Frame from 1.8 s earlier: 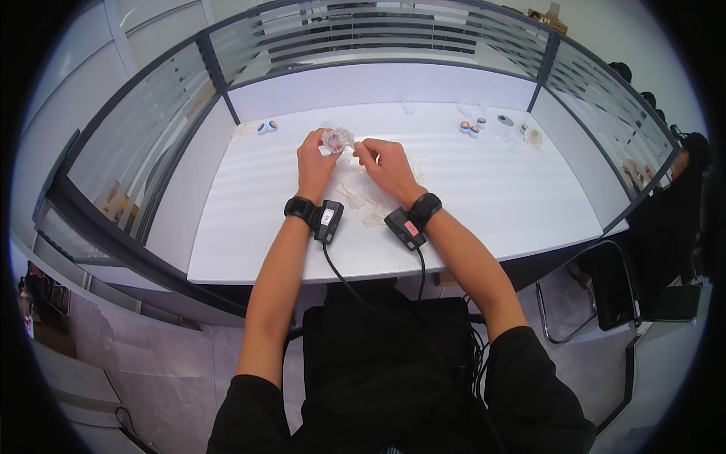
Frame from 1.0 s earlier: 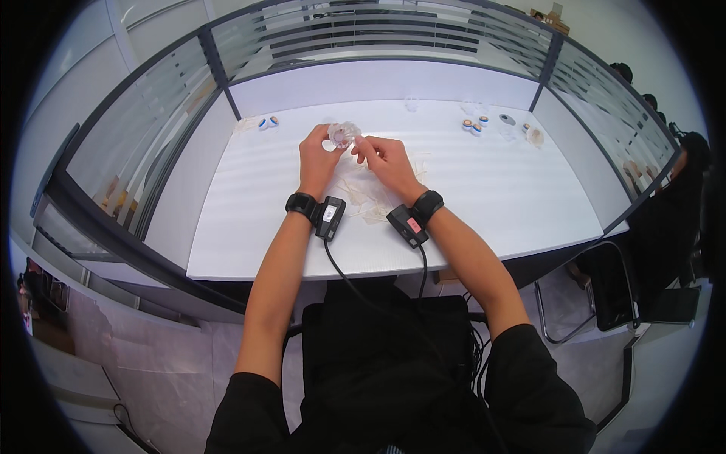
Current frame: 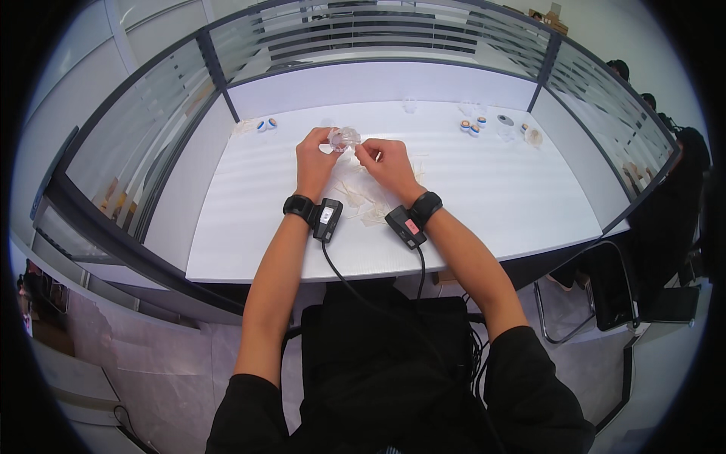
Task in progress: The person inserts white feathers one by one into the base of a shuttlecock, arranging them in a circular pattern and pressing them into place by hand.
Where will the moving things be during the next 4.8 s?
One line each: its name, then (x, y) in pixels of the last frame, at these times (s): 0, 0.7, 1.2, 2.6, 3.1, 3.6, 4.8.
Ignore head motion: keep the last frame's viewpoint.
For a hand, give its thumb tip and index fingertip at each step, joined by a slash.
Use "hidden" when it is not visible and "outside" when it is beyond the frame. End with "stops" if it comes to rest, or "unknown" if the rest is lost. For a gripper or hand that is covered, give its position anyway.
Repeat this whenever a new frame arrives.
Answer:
white feather shuttlecock: (344, 140) (347, 142) (331, 123) (339, 131) (343, 131) (342, 129) (336, 139)

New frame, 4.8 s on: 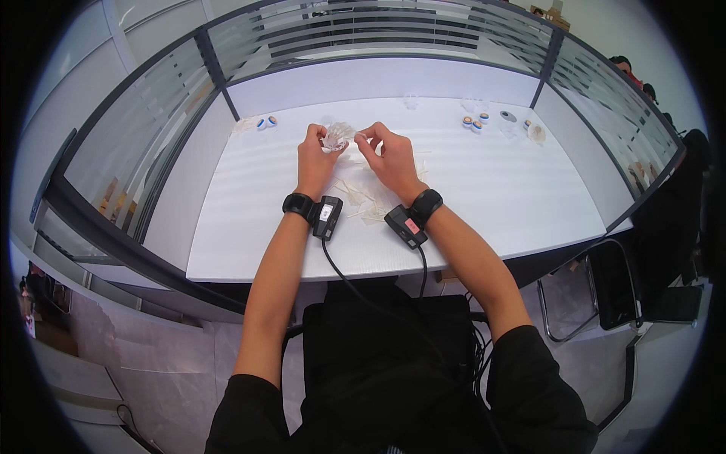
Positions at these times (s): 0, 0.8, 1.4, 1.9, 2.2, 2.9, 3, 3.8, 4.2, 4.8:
left hand: (347, 142)/(326, 135) (342, 142)/(325, 138) (346, 143)/(328, 139) (345, 144)/(329, 139) (343, 144)/(326, 140) (347, 143)/(327, 142) (347, 142)/(327, 141) (349, 144)/(334, 142) (353, 151)/(341, 144) (355, 151)/(343, 144)

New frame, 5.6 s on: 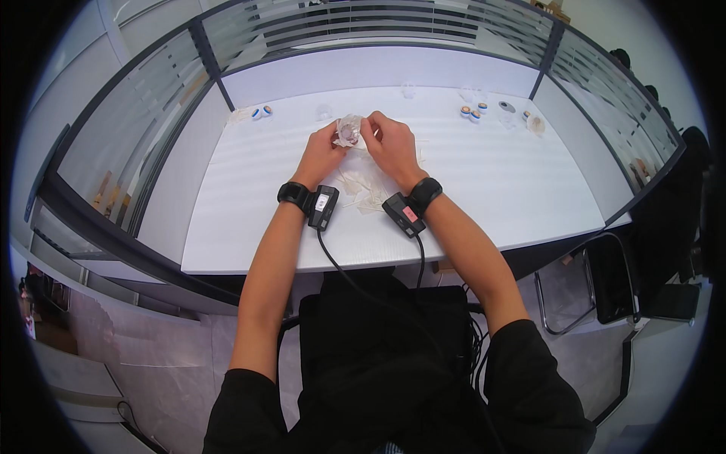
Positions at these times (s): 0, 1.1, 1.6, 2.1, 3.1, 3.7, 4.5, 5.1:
white feather shuttlecock: (348, 131) (343, 134) (347, 135) (346, 136) (326, 118) (332, 121) (334, 124) (341, 127)
left hand: (352, 143)/(353, 128) (357, 148)/(353, 132) (356, 150)/(353, 132) (353, 145)/(351, 129) (339, 130)/(329, 123) (343, 133)/(333, 128) (339, 138)/(333, 126) (349, 144)/(344, 129)
right hand: (360, 122)/(365, 128) (356, 129)/(363, 132) (359, 128)/(364, 130) (356, 128)/(362, 128) (358, 147)/(364, 139) (364, 149)/(366, 149) (368, 147)/(371, 144) (369, 145)/(370, 146)

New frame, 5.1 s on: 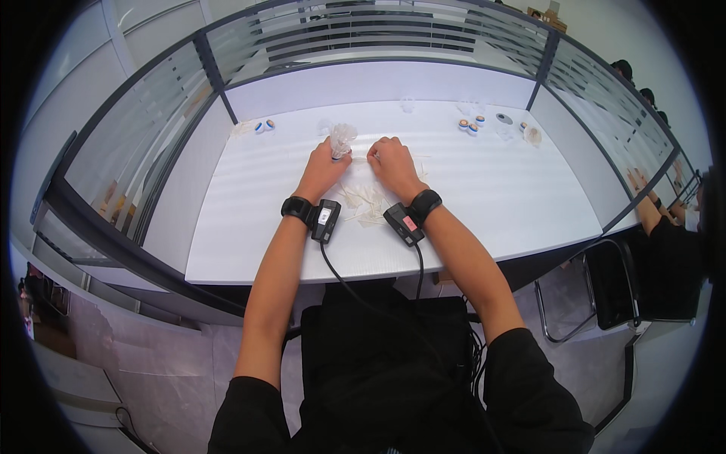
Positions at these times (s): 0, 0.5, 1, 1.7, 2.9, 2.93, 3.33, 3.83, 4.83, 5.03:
white feather: (364, 157) (364, 157) (362, 158) (356, 145) (367, 144) (368, 145) (366, 138) (359, 137) stops
right hand: (369, 157)/(370, 159) (368, 159)/(368, 158) (360, 164)/(361, 159) (363, 150)/(363, 144) (365, 145)/(366, 142) (365, 145)/(366, 141) (369, 138)/(370, 134) (370, 135)/(376, 131) (362, 144)/(373, 144) (360, 146)/(370, 145)

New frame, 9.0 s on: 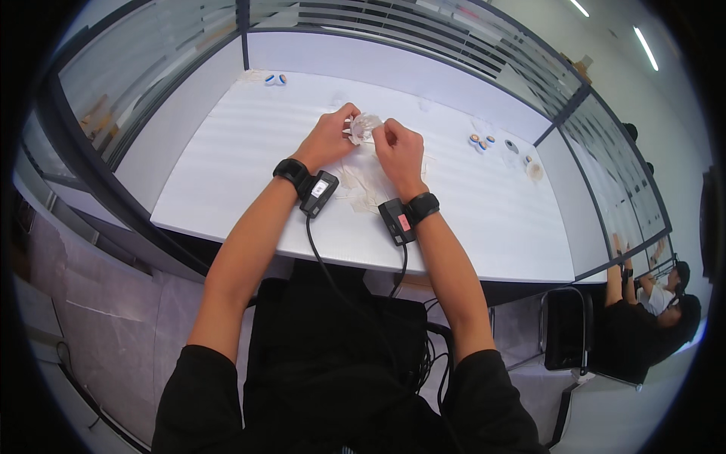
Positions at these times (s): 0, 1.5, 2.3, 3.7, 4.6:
white feather shuttlecock: (364, 128) (346, 113) stops
white feather: hidden hidden (365, 144) (362, 149) (366, 123)
left hand: (360, 141)/(360, 122) (351, 127)/(339, 108) (355, 130)/(344, 110) (354, 129)/(343, 109) (348, 126)/(339, 109)
right hand: (375, 129)/(380, 138) (361, 149)/(366, 145) (373, 142)/(376, 141) (364, 151)/(367, 150) (373, 126)/(380, 121)

